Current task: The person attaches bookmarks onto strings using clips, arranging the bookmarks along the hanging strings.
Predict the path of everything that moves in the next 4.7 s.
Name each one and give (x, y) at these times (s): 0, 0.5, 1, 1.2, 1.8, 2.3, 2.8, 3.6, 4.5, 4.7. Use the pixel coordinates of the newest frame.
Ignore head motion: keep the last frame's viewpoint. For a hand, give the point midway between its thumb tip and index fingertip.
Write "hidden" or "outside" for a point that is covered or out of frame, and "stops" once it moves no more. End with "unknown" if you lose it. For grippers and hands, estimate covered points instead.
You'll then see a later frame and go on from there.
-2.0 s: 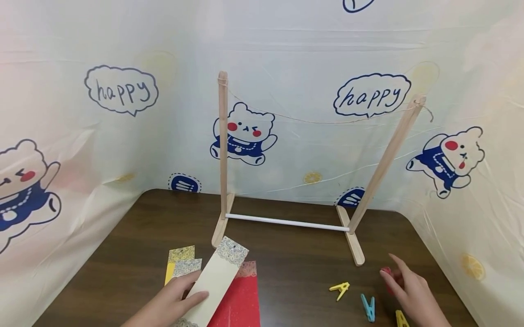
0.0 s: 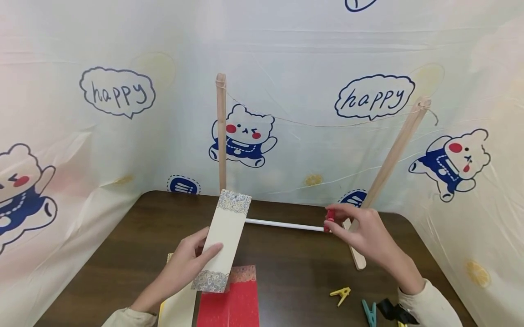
cream bookmark with patterned ends: (224, 240) (228, 221) (225, 200) (225, 191) (214, 169) (217, 160) (226, 149) (223, 147) (224, 146) (225, 143)
red plastic clip: (329, 219) (322, 190) (310, 170) (304, 160) (293, 135) (278, 113) (263, 96) (241, 93) stops
left hand: (217, 243) (220, 222) (217, 202) (217, 192) (206, 171) (210, 161) (218, 151) (214, 149) (214, 147) (214, 144)
right hand: (319, 219) (316, 194) (305, 169) (300, 158) (289, 132) (272, 111) (257, 91) (231, 87) (239, 84) (238, 80)

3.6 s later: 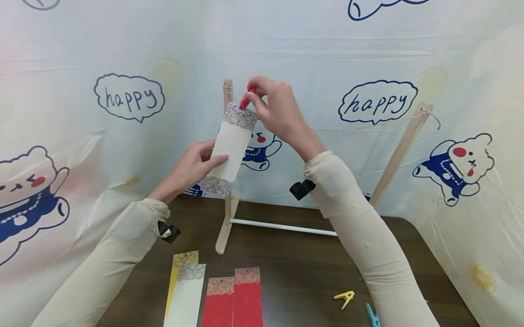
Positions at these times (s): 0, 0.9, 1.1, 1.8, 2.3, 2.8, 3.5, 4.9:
left hand: (220, 152) (221, 150) (220, 147) (218, 150) (199, 159) (188, 176) (201, 218) (240, 291)
right hand: (238, 93) (246, 89) (245, 86) (246, 89) (276, 108) (302, 135) (332, 199) (369, 280)

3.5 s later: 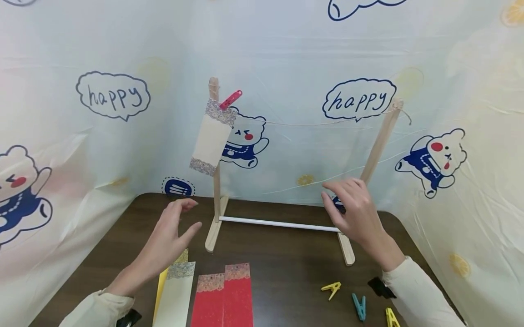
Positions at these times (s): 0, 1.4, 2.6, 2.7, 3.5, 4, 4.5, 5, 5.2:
red bookmark with patterned ends: (238, 301) (238, 301) (238, 301) (238, 301) (244, 308) (250, 299) (249, 290) (243, 280) (240, 277)
red plastic clip: hidden hidden outside outside outside (376, 306) (374, 298) (390, 276) (392, 273)
blue plastic clip: (360, 308) (360, 308) (360, 308) (360, 308) (360, 308) (358, 290) stops
left hand: (189, 215) (229, 286) (233, 277) (231, 277) (227, 282) (228, 272) (233, 253) (229, 241) (225, 241)
right hand: (316, 193) (353, 270) (358, 290) (365, 286) (375, 314) (373, 306) (370, 305) (384, 278) (387, 270)

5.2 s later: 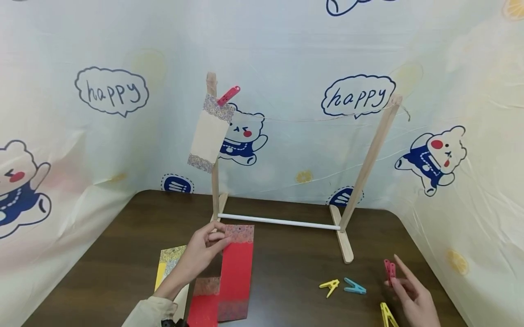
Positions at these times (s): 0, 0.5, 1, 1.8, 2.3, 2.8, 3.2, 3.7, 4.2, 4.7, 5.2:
red bookmark with patterned ends: (237, 273) (226, 262) (227, 244) (216, 213) (218, 196) (224, 186) (231, 172) (238, 163) (242, 158) stops
red plastic clip: (391, 271) (405, 253) (388, 218) (359, 156) (327, 135) (299, 122) (282, 106) (260, 99) (251, 104) (254, 107) (255, 108)
left hand: (222, 237) (214, 229) (211, 211) (198, 181) (201, 166) (211, 154) (217, 142) (225, 132) (230, 126) stops
right hand: (385, 268) (397, 259) (385, 225) (350, 149) (321, 129) (294, 117) (275, 102) (251, 92) (242, 95) (244, 99) (246, 98)

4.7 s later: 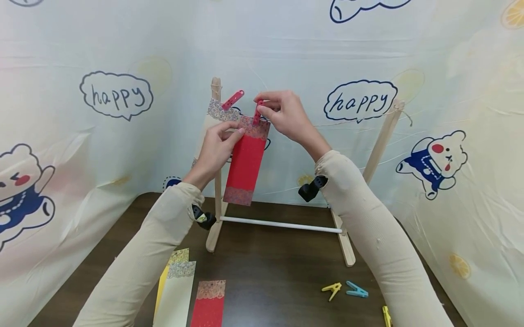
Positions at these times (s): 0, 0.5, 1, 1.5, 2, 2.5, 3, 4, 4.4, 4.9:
red plastic clip: (258, 112) (260, 113) (257, 117) (254, 123) stops
left hand: (237, 128) (238, 131) (237, 133) (231, 150) (224, 173) (219, 194) (213, 215) (195, 251) (195, 278) (198, 315)
right hand: (248, 103) (250, 102) (246, 108) (248, 115) (258, 125) (271, 151) (286, 186) (329, 233) (345, 253) (367, 276)

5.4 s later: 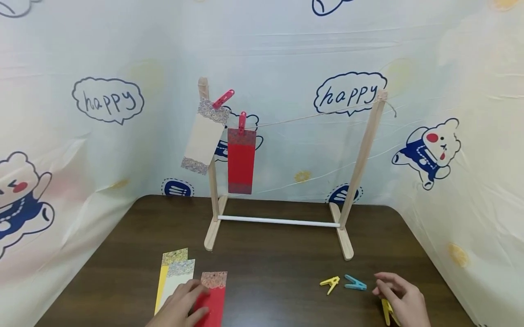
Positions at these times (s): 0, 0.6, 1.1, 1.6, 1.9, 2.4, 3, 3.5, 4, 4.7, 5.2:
red bookmark with patterned ends: (211, 307) (211, 307) (212, 307) (213, 311) (212, 313) (204, 314) (199, 313) (205, 295) (234, 262) (225, 249) (223, 243)
left hand: (202, 306) (202, 282) (210, 288) (213, 296) (214, 293) (210, 294) (217, 284) (225, 267) (215, 239) (210, 233) (209, 227)
right hand: (368, 279) (364, 284) (364, 284) (369, 289) (368, 290) (367, 291) (366, 291) (365, 290) (365, 291) (364, 298) (367, 296)

